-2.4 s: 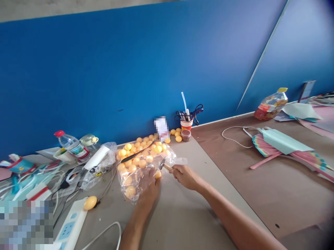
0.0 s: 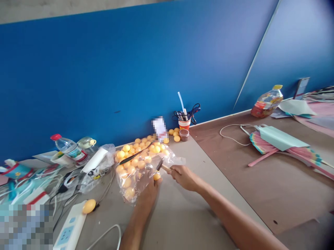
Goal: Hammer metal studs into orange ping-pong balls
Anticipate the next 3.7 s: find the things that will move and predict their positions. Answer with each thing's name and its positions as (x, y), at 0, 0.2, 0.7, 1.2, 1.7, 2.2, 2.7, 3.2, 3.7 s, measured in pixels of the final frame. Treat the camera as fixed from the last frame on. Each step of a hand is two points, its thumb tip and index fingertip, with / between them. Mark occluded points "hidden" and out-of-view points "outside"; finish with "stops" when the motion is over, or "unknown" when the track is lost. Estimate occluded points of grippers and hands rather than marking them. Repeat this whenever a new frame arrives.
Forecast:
small wooden-handled hammer: (165, 167) (164, 171) (164, 175) (166, 167) (167, 169) (169, 172) stops
orange ping-pong ball with metal stud: (157, 176) (156, 177) (157, 178) (157, 175) (153, 173) (152, 171) (152, 175) (164, 184) (162, 182)
left hand: (156, 178)/(153, 172) (157, 177)/(153, 170) (157, 178)/(154, 170) (155, 178)/(154, 170) (154, 175)/(151, 166) (151, 171)/(150, 164) (147, 169)/(154, 170) (166, 179)/(169, 181) (158, 175)/(164, 173)

